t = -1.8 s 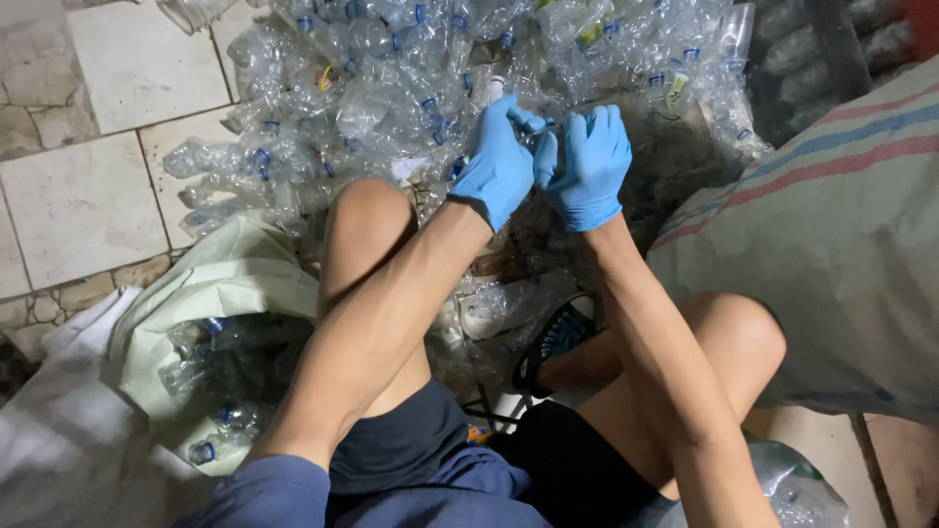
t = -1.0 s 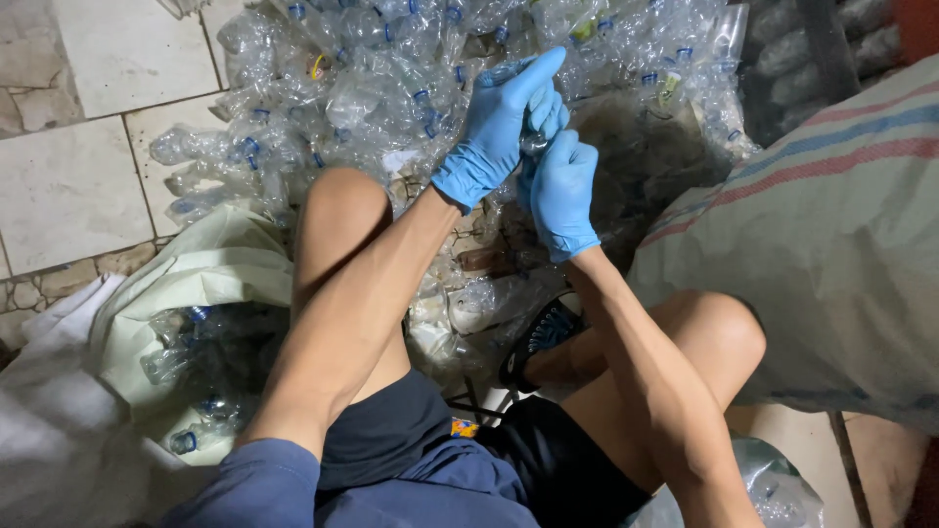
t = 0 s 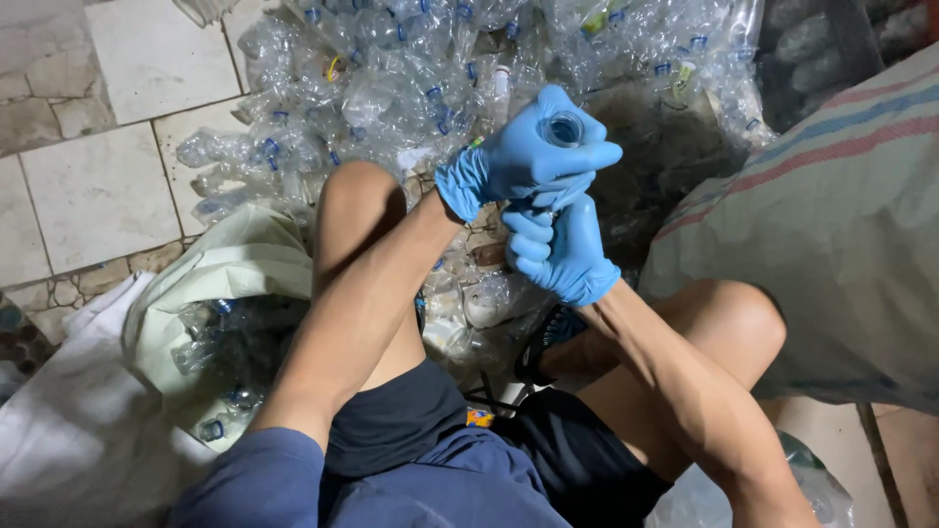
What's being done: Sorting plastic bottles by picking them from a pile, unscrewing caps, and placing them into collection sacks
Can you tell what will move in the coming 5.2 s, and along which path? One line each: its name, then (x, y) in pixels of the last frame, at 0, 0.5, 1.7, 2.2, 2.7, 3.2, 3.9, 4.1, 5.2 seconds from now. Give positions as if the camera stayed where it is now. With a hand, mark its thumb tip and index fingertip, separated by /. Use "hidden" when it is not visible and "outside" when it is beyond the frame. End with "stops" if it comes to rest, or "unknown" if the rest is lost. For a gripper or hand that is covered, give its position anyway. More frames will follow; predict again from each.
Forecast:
clear plastic bottle with blue neck ring: (552, 183) (553, 142) (357, 291) (207, 366) (237, 351) hidden hidden hidden hidden
left hand: (609, 164)/(542, 166) (574, 89)/(584, 111) (314, 275)/(322, 231) (220, 364)/(232, 367) (194, 374)/(215, 385) (238, 237)/(213, 230) (410, 78)/(416, 75) (419, 80)/(392, 61) (603, 154)/(588, 154)
right hand: (538, 190)/(558, 217) (586, 138)/(556, 159) (592, 125)/(578, 143) (580, 133)/(570, 145) (547, 144)/(544, 162) (536, 156)/(539, 172) (467, 99)/(470, 89) (466, 103)/(468, 99) (598, 181)/(633, 148)

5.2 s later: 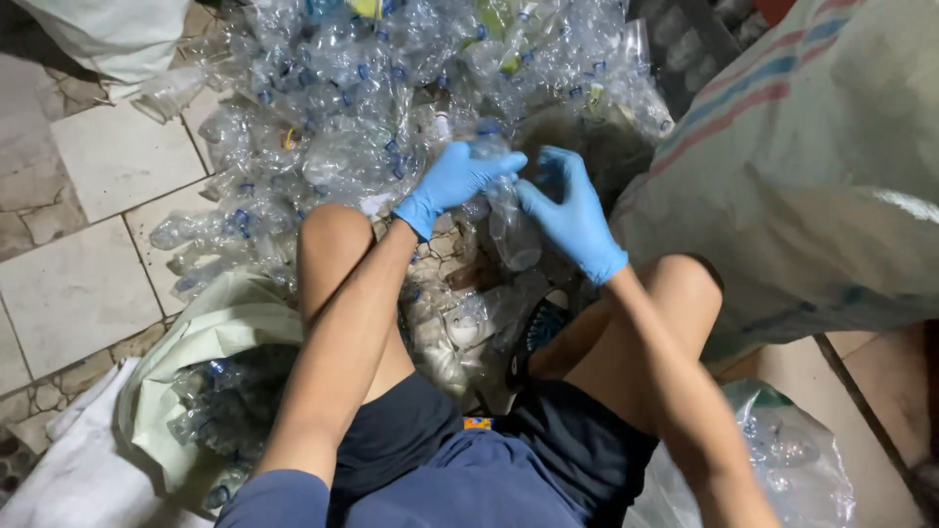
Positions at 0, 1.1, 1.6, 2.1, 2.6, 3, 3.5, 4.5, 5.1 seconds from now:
clear plastic bottle with blue neck ring: (506, 208) (501, 226) (491, 188) (487, 212) (525, 273) (506, 216) (476, 179) (523, 286) (489, 204)
left hand: (519, 163)/(509, 166) (511, 194)/(516, 194) (528, 157)/(506, 175) (513, 179)/(489, 175) (556, 234)/(534, 232) (553, 208)/(540, 203) (491, 135)/(490, 143) (531, 277)/(555, 262) (525, 167)/(507, 186)
right hand: (517, 185)/(543, 154) (556, 258)/(507, 272) (437, 238)/(467, 213) (501, 280)/(475, 244) (491, 304)/(481, 291) (463, 273)/(470, 266) (480, 195)/(483, 202) (332, 236)/(367, 251) (462, 234)/(474, 219)

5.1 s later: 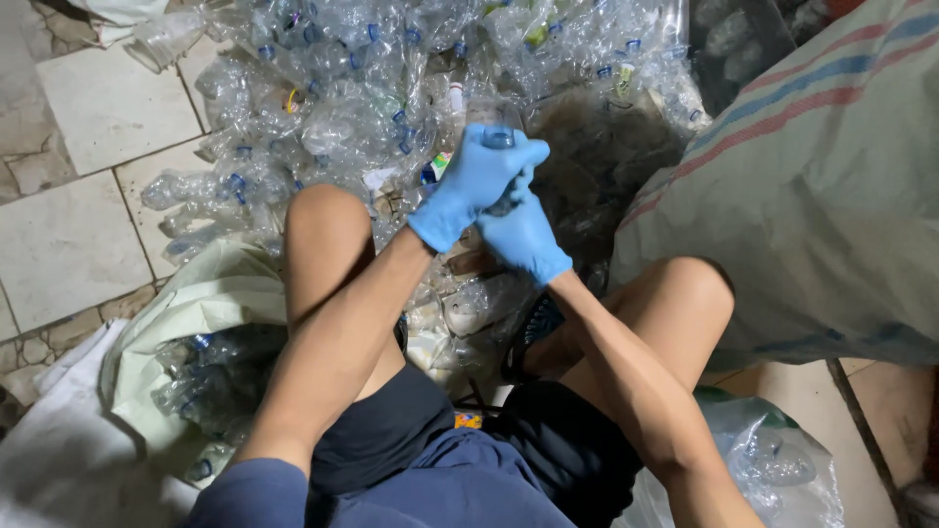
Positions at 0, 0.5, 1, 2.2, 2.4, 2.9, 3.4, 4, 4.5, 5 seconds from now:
clear plastic bottle with blue neck ring: (502, 191) (487, 176) (500, 182) (501, 184) (494, 191) (504, 181) (492, 166) (355, 182) (215, 367) (231, 379)
left hand: (543, 154)/(522, 174) (476, 136)/(472, 150) (515, 114)/(480, 140) (520, 128)/(495, 149) (494, 141)/(490, 158) (478, 150)/(471, 162) (455, 119)/(467, 137) (307, 130)/(325, 159) (138, 367)/(165, 375) (153, 397)/(193, 392)
right hand: (472, 220)/(485, 204) (498, 176)/(505, 181) (547, 185)/(492, 209) (489, 201)/(494, 212) (494, 202)/(497, 212) (508, 169)/(508, 175) (506, 162)/(508, 166) (466, 224)/(484, 190) (520, 190)/(533, 185) (499, 208)/(512, 203)

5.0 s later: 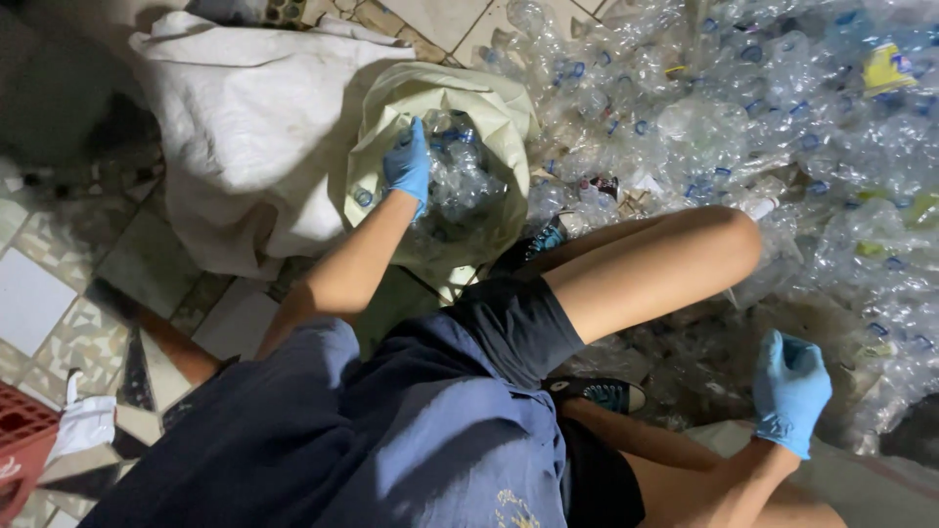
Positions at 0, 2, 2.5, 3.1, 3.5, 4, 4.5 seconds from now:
clear plastic bottle with blue neck ring: hidden (678, 351) outside outside (926, 390) (917, 334) (863, 311)
left hand: (415, 121)/(421, 146) (866, 253)/(831, 239) outside outside outside outside outside/(934, 316)
right hand: (774, 339)/(782, 347) (704, 356)/(697, 340) outside outside/(891, 355) (867, 438)/(819, 381) (839, 317)/(830, 319) (827, 314)/(834, 318)

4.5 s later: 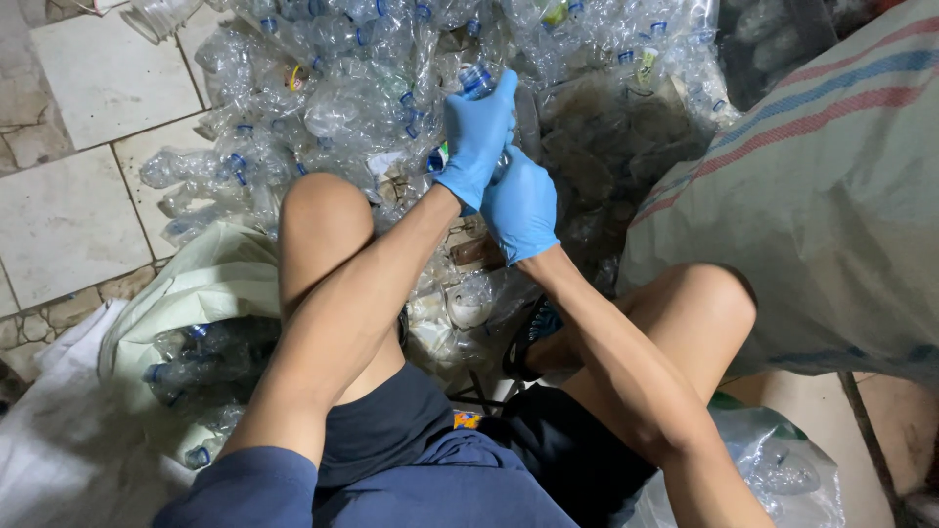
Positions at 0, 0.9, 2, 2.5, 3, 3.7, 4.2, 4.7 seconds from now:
clear plastic bottle with blue neck ring: (493, 150) (523, 191) (493, 150) (510, 184) (521, 244) (507, 186) (495, 179) (513, 167)
left hand: (513, 76)/(515, 109) (523, 94)/(505, 135) (501, 81)/(506, 111) (524, 114)/(501, 141) (538, 192)/(525, 195) (534, 107)/(507, 143) (491, 126)/(495, 143) (526, 106)/(502, 140)
right hand: (486, 173)/(497, 165) (530, 242)/(497, 254) (491, 169)/(502, 172) (557, 217)/(492, 211) (519, 250)/(499, 271) (472, 219)/(480, 222) (485, 194)/(495, 204) (495, 207)/(517, 221)

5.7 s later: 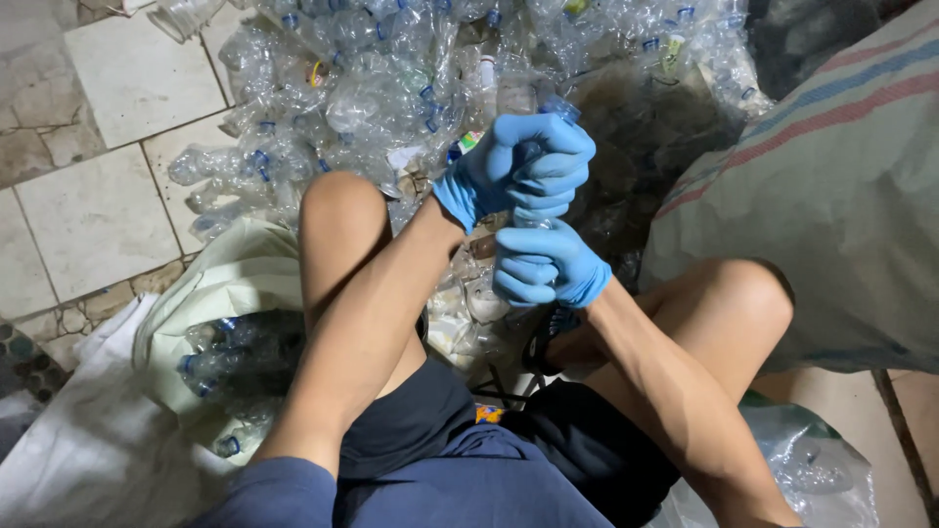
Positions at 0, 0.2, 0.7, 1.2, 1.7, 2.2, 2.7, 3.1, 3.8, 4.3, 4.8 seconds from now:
clear plastic bottle with blue neck ring: (538, 202) (528, 186) (515, 176) (497, 173) (501, 176) (507, 148) (502, 195) (522, 180) (504, 181) (530, 155) (512, 146)
left hand: (570, 140)/(520, 162) (575, 129)/(531, 151) (537, 123)/(517, 141) (477, 123)/(487, 137) (476, 123)/(483, 142) (490, 79)/(514, 102) (523, 145)/(523, 137) (551, 96)/(571, 120) (493, 119)/(494, 138) (510, 85)/(541, 93) (465, 73)/(522, 95)
right hand: (508, 228)/(551, 255) (495, 211)/(507, 222) (494, 200)/(499, 213) (490, 184)/(496, 178) (500, 177)/(508, 180) (495, 170)/(506, 175) (476, 250)/(521, 253) (501, 210)/(510, 215) (514, 187)/(519, 190) (517, 179)/(538, 198) (510, 212)/(523, 212)

